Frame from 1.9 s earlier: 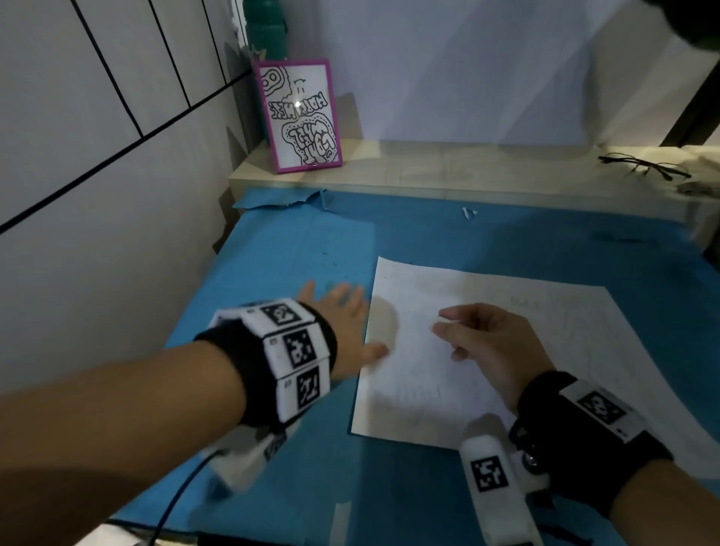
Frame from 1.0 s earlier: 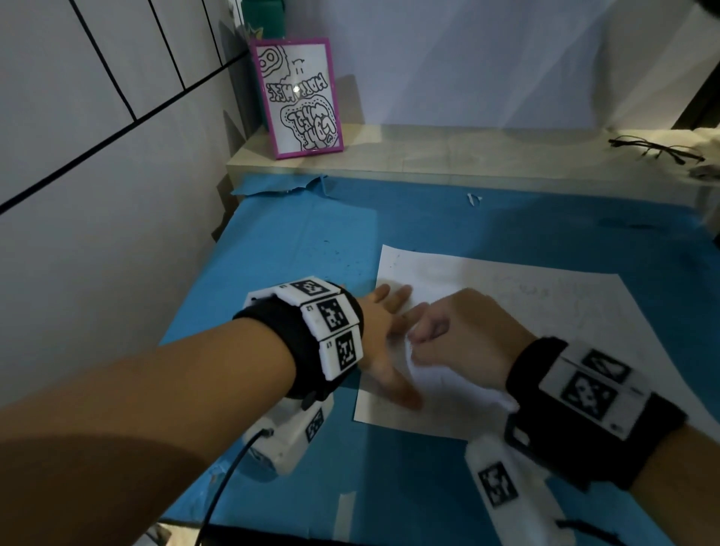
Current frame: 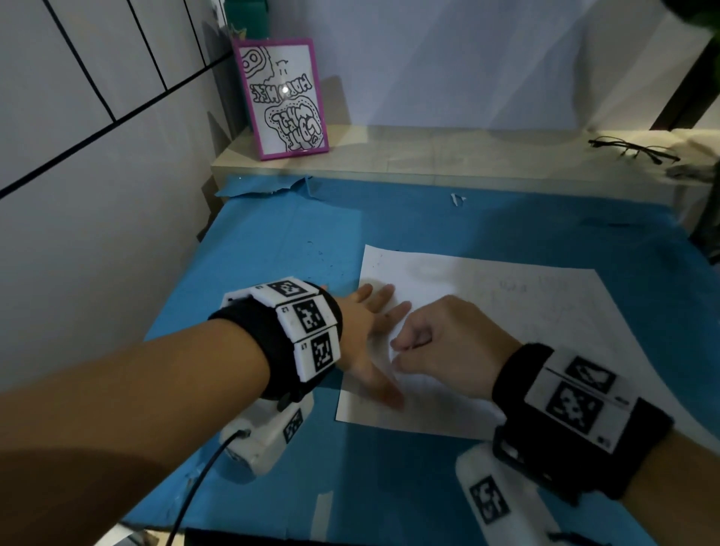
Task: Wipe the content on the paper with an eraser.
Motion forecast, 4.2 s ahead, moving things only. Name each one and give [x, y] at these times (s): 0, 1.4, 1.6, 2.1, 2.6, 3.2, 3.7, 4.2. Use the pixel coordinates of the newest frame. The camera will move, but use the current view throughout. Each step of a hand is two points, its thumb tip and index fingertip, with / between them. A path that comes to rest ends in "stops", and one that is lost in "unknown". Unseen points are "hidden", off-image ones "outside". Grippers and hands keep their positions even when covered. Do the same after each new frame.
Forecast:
small white eraser: hidden hidden hidden hidden hidden [479, 386] [475, 382] [500, 322]
left hand: [399, 398]/[411, 300] [399, 401]/[410, 299] [401, 400]/[410, 298] [401, 402]/[411, 298] [400, 403]/[410, 299] [400, 402]/[410, 300] [399, 403]/[411, 299] [455, 426]/[471, 337]
right hand: [397, 352]/[396, 348] [425, 348]/[435, 347] [426, 348]/[433, 349] [435, 349]/[442, 348] [442, 355]/[448, 354] [459, 380]/[463, 376] [452, 374]/[456, 370] [500, 316]/[491, 316]

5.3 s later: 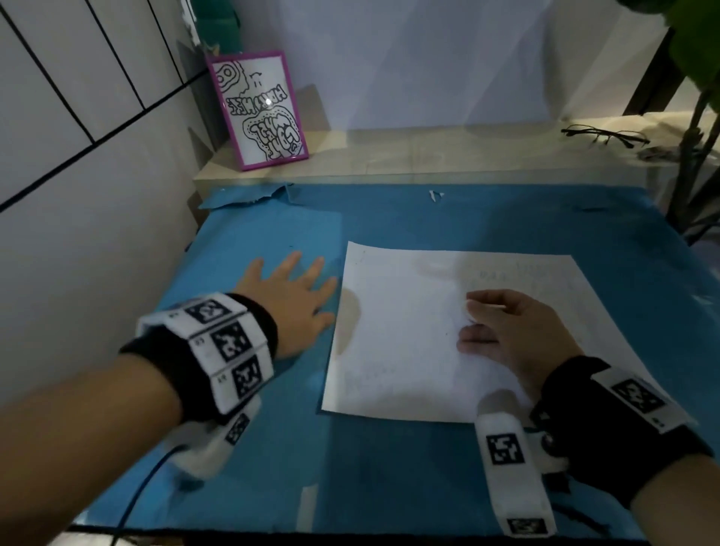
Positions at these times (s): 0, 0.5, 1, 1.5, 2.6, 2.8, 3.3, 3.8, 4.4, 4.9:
white sheet of paper: [478, 332] [483, 303] [475, 299] stops
small white eraser: [469, 312] hidden hidden hidden hidden hidden hidden hidden [436, 310] [448, 303]
left hand: [336, 315]/[341, 277] [360, 377]/[373, 294] [359, 378]/[375, 294] [371, 377]/[370, 300] [372, 383]/[401, 301] [371, 388]/[402, 300] [371, 386]/[403, 297] [371, 384]/[403, 296] [372, 378]/[398, 294] [425, 371]/[431, 324]
right hand: [466, 302]/[463, 299] [366, 323]/[366, 319] [376, 322]/[379, 323] [375, 321]/[379, 322] [382, 338]/[384, 342] [390, 329]/[390, 330] [403, 332]/[409, 339] [400, 335]/[406, 344] [430, 299]/[432, 300] [446, 294]/[446, 291]

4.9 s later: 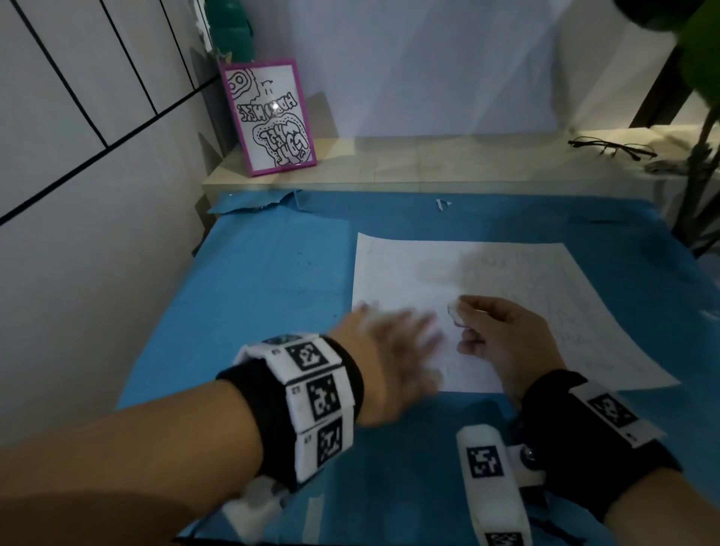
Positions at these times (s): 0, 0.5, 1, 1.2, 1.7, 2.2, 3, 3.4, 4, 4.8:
small white eraser: [456, 313] [381, 329] hidden hidden hidden hidden hidden [427, 311] [410, 328] [442, 351]
left hand: [432, 382]/[439, 334] [357, 382]/[369, 318] [360, 384]/[374, 314] [360, 382]/[374, 313] [361, 382]/[375, 311] [359, 381]/[377, 310] [358, 384]/[377, 312] [384, 399]/[397, 352] [385, 370]/[405, 310] [383, 369]/[405, 312]
right hand: [453, 304]/[453, 301] [379, 320]/[378, 318] [359, 356]/[364, 361] [362, 342]/[368, 347] [369, 339]/[373, 345] [381, 334]/[384, 338] [378, 333]/[381, 331] [424, 302]/[414, 305] [403, 325]/[404, 327] [414, 343]/[424, 342]

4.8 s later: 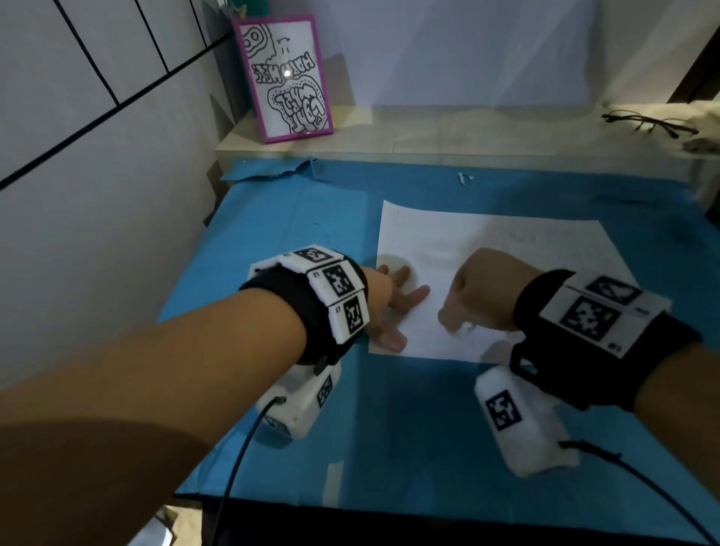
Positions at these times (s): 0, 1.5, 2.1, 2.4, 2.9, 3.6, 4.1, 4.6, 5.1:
small white eraser: [464, 328] [438, 329] [474, 340] [486, 331] [456, 333] [522, 336] [511, 290] [524, 291] [513, 296]
left hand: [401, 343]/[425, 288] [401, 344]/[418, 296] [401, 344]/[427, 287] [400, 345]/[427, 288] [401, 343]/[427, 285] [402, 344]/[430, 285] [467, 367]/[467, 325] [491, 357]/[502, 312] [433, 363]/[433, 327]
right hand: [435, 318]/[445, 318] [424, 324]/[434, 329] [447, 333]/[460, 334] [456, 329]/[469, 328] [438, 330]/[447, 330] [491, 328]/[501, 331] [515, 280]/[509, 281] [523, 282]/[519, 275] [508, 292]/[506, 290]

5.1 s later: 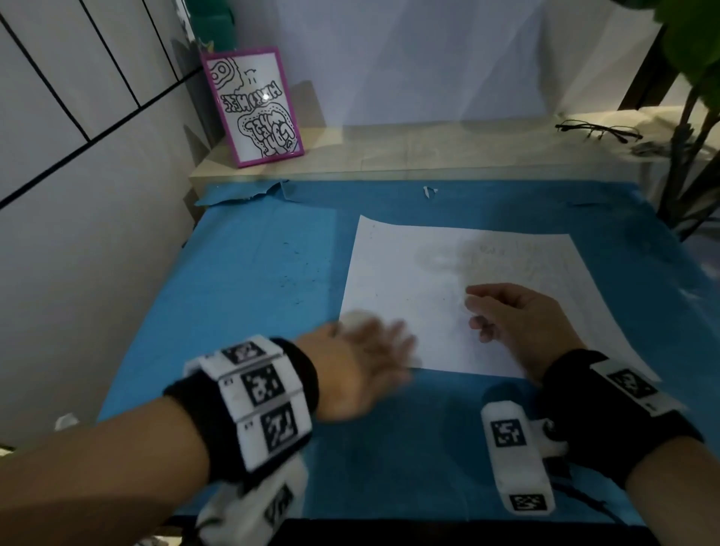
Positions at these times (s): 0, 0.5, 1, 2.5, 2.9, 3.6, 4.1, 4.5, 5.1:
white sheet of paper: [481, 297] [478, 293] [480, 298] [480, 298] [480, 298] [480, 298] [480, 298] [480, 298] [474, 323]
small white eraser: [470, 302] hidden hidden hidden hidden hidden [487, 307] [486, 315] [487, 328]
left hand: [395, 371]/[399, 336] [373, 351]/[389, 303] [373, 352]/[391, 304] [442, 361]/[456, 290] [440, 364]/[452, 298] [439, 365]/[454, 292] [443, 370]/[451, 324] [391, 309]/[373, 271] [457, 301]/[442, 253]
right hand: [466, 298]/[463, 296] [399, 327]/[403, 323] [421, 319]/[429, 326] [452, 308]/[449, 303] [442, 338]/[443, 329] [447, 343]/[448, 333] [484, 303]/[483, 301] [481, 311]/[482, 309] [480, 320]/[480, 324]

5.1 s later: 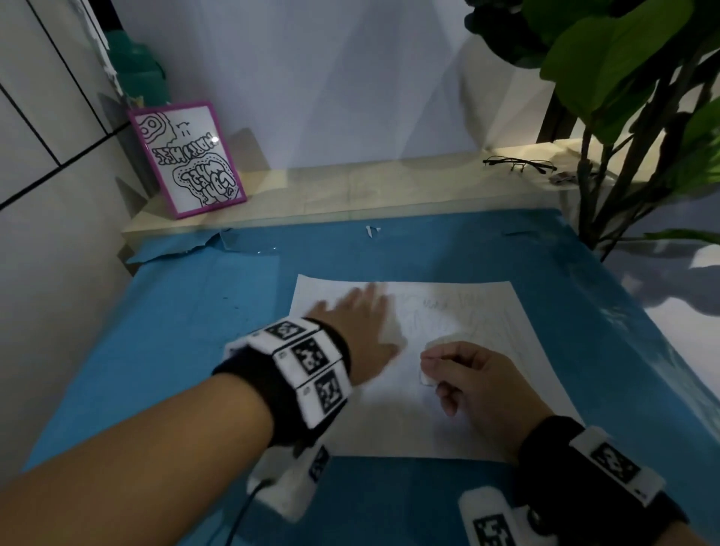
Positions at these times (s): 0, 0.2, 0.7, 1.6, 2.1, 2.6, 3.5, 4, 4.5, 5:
white sheet of paper: [419, 366] [412, 374] [409, 376] [411, 369] stops
small white eraser: [428, 373] [423, 387] hidden hidden hidden hidden hidden hidden hidden hidden
left hand: [398, 347]/[382, 297] [403, 365]/[381, 299] [399, 373]/[372, 297] [399, 372]/[373, 296] stops
right hand: [421, 365]/[421, 370] [413, 381]/[416, 383] [398, 296]/[399, 298] [393, 300]/[397, 297] [393, 309]/[399, 306] [380, 316]/[388, 314] [389, 319]/[395, 313] [385, 326]/[394, 320] [378, 333]/[387, 328] [387, 336]/[392, 329]

